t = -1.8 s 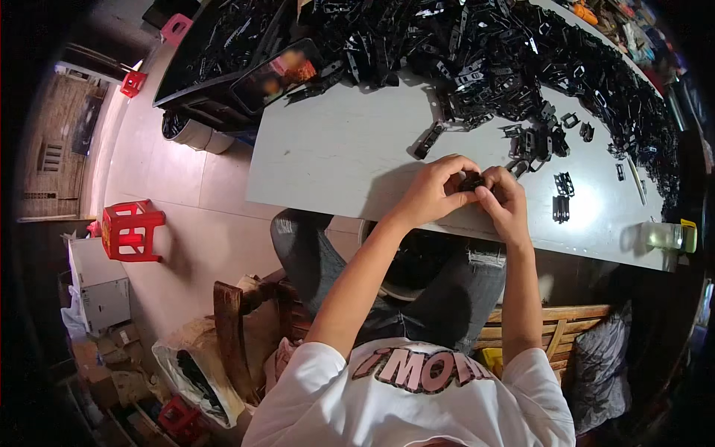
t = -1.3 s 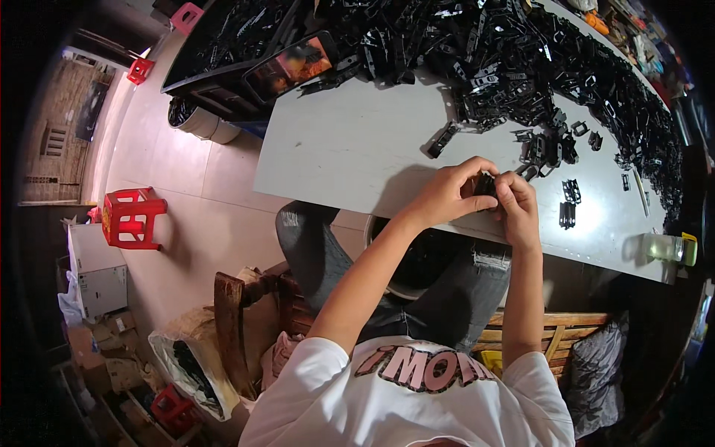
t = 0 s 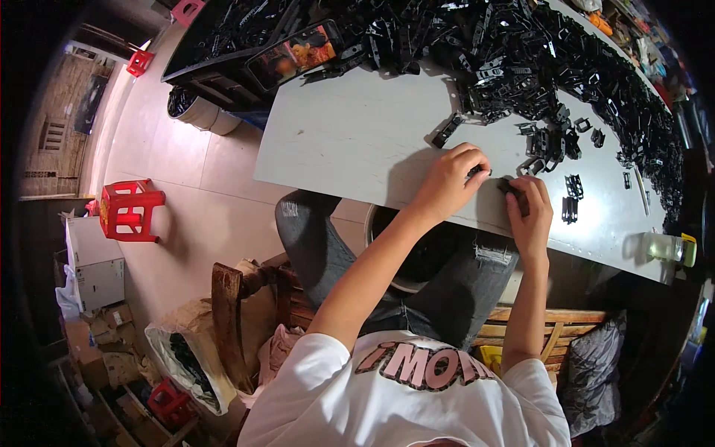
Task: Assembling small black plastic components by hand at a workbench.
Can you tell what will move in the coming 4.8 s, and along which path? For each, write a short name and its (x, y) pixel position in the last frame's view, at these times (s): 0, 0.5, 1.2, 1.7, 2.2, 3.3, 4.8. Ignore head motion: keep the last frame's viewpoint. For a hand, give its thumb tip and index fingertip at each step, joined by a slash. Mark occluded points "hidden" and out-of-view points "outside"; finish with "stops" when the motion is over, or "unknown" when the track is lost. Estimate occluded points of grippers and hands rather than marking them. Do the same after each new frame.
long black plastic lever: (448, 131) (448, 131) (448, 131) (448, 131) (448, 129) (450, 173) (452, 182)
small black slotted clip: (511, 188) (510, 188) (508, 191) (508, 194) (508, 194) (510, 196) (469, 194)
black plastic buckle frame: (532, 167) (532, 167) (532, 167) (532, 167) (532, 171) (514, 194) (474, 195)
small black slotted clip: (477, 171) (476, 166) (478, 164) (484, 149) stops
left hand: (484, 174)/(483, 166) (476, 170)/(483, 161) (477, 167)/(486, 160) (439, 155)/(449, 136) (448, 149)/(440, 126) (436, 181)/(436, 165) (452, 188)/(453, 172)
right hand: (514, 194)/(515, 182) (515, 197)/(515, 185) (517, 199)/(515, 188) (541, 204)/(541, 196) (541, 180)/(538, 161) (513, 205)/(512, 187) (465, 201)/(471, 184)

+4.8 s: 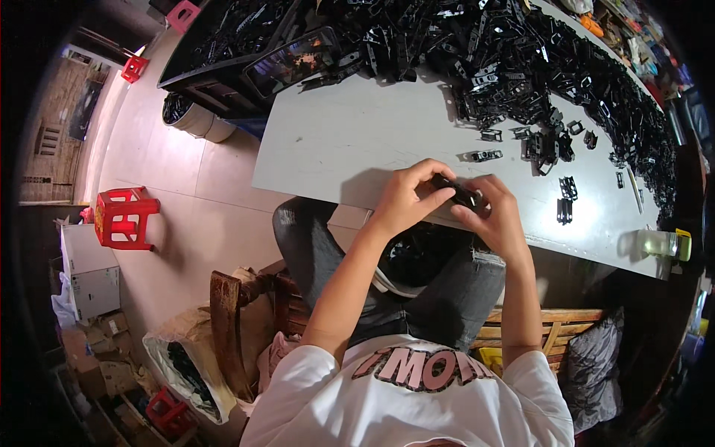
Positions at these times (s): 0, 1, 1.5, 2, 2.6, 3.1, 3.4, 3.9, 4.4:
small black slotted clip: (479, 156) (464, 173) (474, 166) (475, 183) (497, 200) stops
small black slotted clip: (490, 154) (484, 173) (510, 188) (543, 184) (543, 184) (543, 184) (543, 184) (526, 174) (492, 195)
black plastic buckle frame: hidden hidden hidden hidden (547, 171) (539, 179) (528, 184) (512, 178) (486, 201)
long black plastic lever: hidden hidden hidden hidden hidden (449, 105) (439, 113) (453, 189) (463, 193)
left hand: (449, 192)/(450, 177) (470, 178)/(475, 164) (474, 170)/(473, 156) (474, 194)/(471, 172) (482, 197)/(488, 178) (438, 107)/(452, 93) (433, 117)/(439, 105) (458, 184)/(458, 176) (468, 181)/(468, 177)
right hand: (462, 205)/(468, 188) (482, 183)/(487, 170) (513, 191)/(513, 195) (530, 199)/(533, 189) (548, 168)/(550, 175) (533, 181)/(538, 182) (528, 191)/(533, 174) (515, 187)/(518, 172) (488, 211)/(487, 191)

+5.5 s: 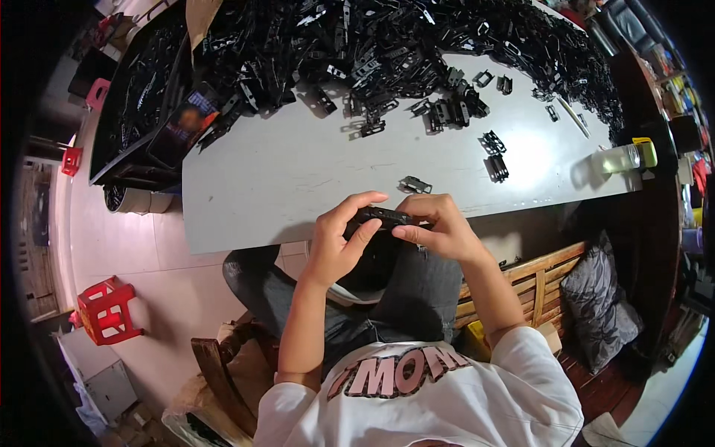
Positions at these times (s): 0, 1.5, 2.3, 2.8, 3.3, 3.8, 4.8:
small black slotted clip: (416, 184) (413, 184) (393, 198) (389, 203) hidden hidden hidden
long black plastic lever: (320, 98) (357, 201) (367, 200) (371, 203) (369, 236) hidden hidden
black plastic buckle frame: hidden (420, 183) (401, 199) (395, 206) (384, 234) hidden hidden
small black slotted clip: (430, 121) (430, 121) (430, 121) (430, 121) (430, 121) (432, 123) (412, 163)
small black slotted clip: (436, 118) (436, 118) (436, 118) (436, 118) (436, 118) (439, 124) (427, 160)
left hand: (375, 220)/(378, 199) (357, 207)/(351, 189) (372, 208)/(369, 186) (380, 204)/(375, 186) (372, 246)/(373, 227) (381, 227)/(385, 211) (415, 170)/(411, 153)
right hand: (393, 235)/(399, 224) (425, 190)/(427, 171) (399, 209)/(395, 189) (392, 215)/(390, 195) (398, 224)/(405, 219) (436, 127)/(440, 114) (427, 167)/(431, 160)

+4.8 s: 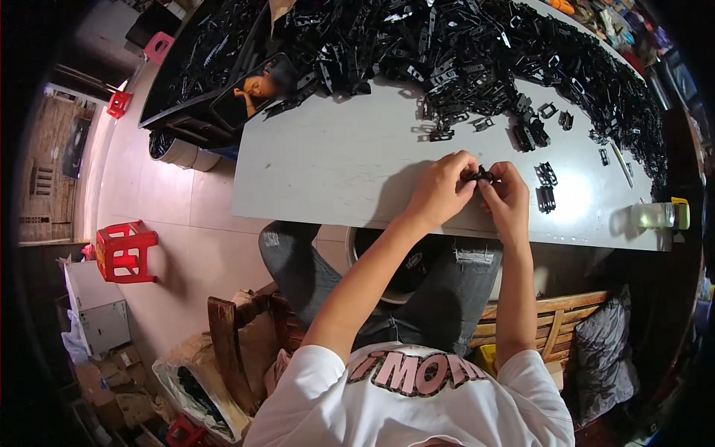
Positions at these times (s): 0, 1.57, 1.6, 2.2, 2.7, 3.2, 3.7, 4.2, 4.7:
small black slotted clip: (473, 175) (480, 198) stops
black plastic buckle frame: (523, 136) (519, 146) (518, 143) (515, 136) (519, 207) (518, 206) (509, 205) (500, 204) (482, 198)
long black plastic lever: hidden hidden hidden hidden (395, 128) (415, 188) (426, 204) (425, 210) (431, 212)
left hand: (473, 184)/(472, 167) (379, 79)/(361, 51) (378, 80)/(363, 55) (407, 128)/(397, 112) (401, 130)/(399, 107) (429, 189)/(427, 174) (429, 204)/(424, 185) (419, 217)/(423, 200) (430, 218)/(430, 201)
right hand: (484, 183)/(489, 177) (518, 152)/(526, 135) (518, 149)/(527, 133) (526, 141)/(532, 130) (513, 213)/(527, 196) (474, 211)/(487, 186) (501, 204)/(503, 183) (498, 205)/(504, 190) (480, 201)/(485, 182)

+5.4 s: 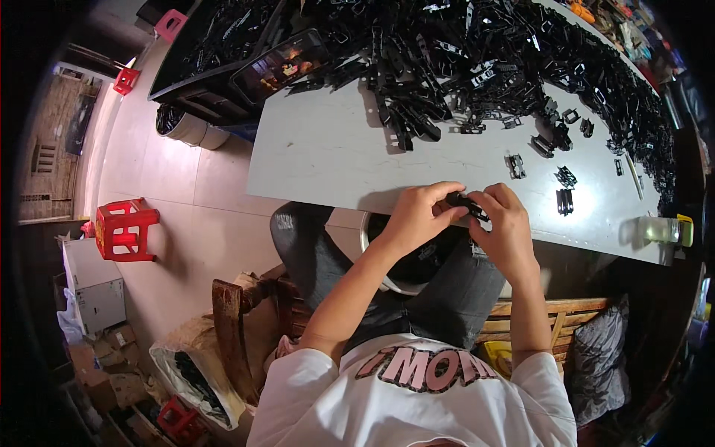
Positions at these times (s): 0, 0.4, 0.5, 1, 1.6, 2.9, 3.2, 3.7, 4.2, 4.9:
small black slotted clip: (515, 167) (515, 167) (515, 167) (515, 167) (515, 167) (469, 183) (458, 187) (464, 204) hidden hidden
black plastic buckle frame: (478, 211) (479, 212) (472, 215) (432, 213) hidden hidden hidden hidden hidden hidden
long black plastic lever: (459, 201) (463, 202) (456, 206) (427, 202) hidden hidden hidden hidden hidden hidden
black plastic buckle frame: (542, 146) (542, 146) (542, 146) (538, 145) (542, 190) (475, 186) (463, 190) (468, 207) (428, 214) hidden
long black plastic lever: (401, 135) (401, 135) (401, 135) (401, 135) (398, 130) (446, 176) (444, 183) (456, 193) (429, 196) hidden
small black slotted clip: (564, 178) (564, 178) (564, 178) (564, 178) (564, 178) (564, 178) (564, 178) (564, 178) (562, 173) (494, 185)
small black slotted clip: (569, 175) (569, 175) (569, 175) (569, 175) (569, 175) (569, 175) (569, 175) (569, 175) (567, 176) (505, 190)
left hand: (458, 210)/(462, 189) (459, 207)/(460, 185) (451, 212)/(455, 189) (435, 185)/(437, 185) (393, 159)/(403, 148) (445, 178)/(452, 166) (452, 186)/(454, 171) (444, 200)/(442, 176) (434, 184)/(431, 176) (485, 186)/(483, 181)
right hand: (476, 220)/(473, 195) (466, 220)/(473, 198) (460, 223)/(473, 217) (542, 156)/(542, 134) (538, 188)/(548, 183) (473, 194)/(474, 174) (466, 199)/(466, 177) (450, 212)/(465, 203) (564, 182)/(571, 167) (508, 189)/(509, 201)

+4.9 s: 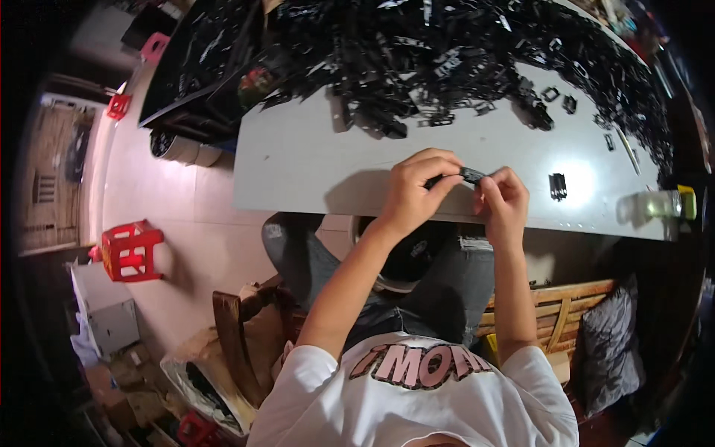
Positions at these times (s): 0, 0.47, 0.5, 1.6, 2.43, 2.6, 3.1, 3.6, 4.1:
small black slotted clip: (478, 178) (500, 169) (503, 167) (494, 159) (495, 160) (494, 160) (486, 165) (450, 195) (449, 196)
black plastic buckle frame: (557, 187) (557, 187) (557, 187) (520, 186) (502, 161) (501, 161) (491, 166) (454, 196) (453, 198)
long black plastic lever: (346, 112) (346, 112) (346, 112) (328, 116) (401, 181) (427, 194) stops
left hand: (456, 177)/(453, 172) (453, 170)/(448, 167) (455, 171)/(449, 167) (318, 125)/(312, 115) (392, 184)/(398, 171) (419, 193)/(424, 185) (430, 196)/(432, 190) (428, 189)/(432, 179) (432, 189)/(433, 180)
right hand: (481, 176)/(485, 188) (507, 165)/(504, 168) (510, 161)/(507, 166) (522, 191)/(529, 178) (503, 169)/(508, 154) (500, 168)/(505, 153) (492, 178)/(493, 161) (458, 205)/(455, 186) (459, 207)/(455, 187)

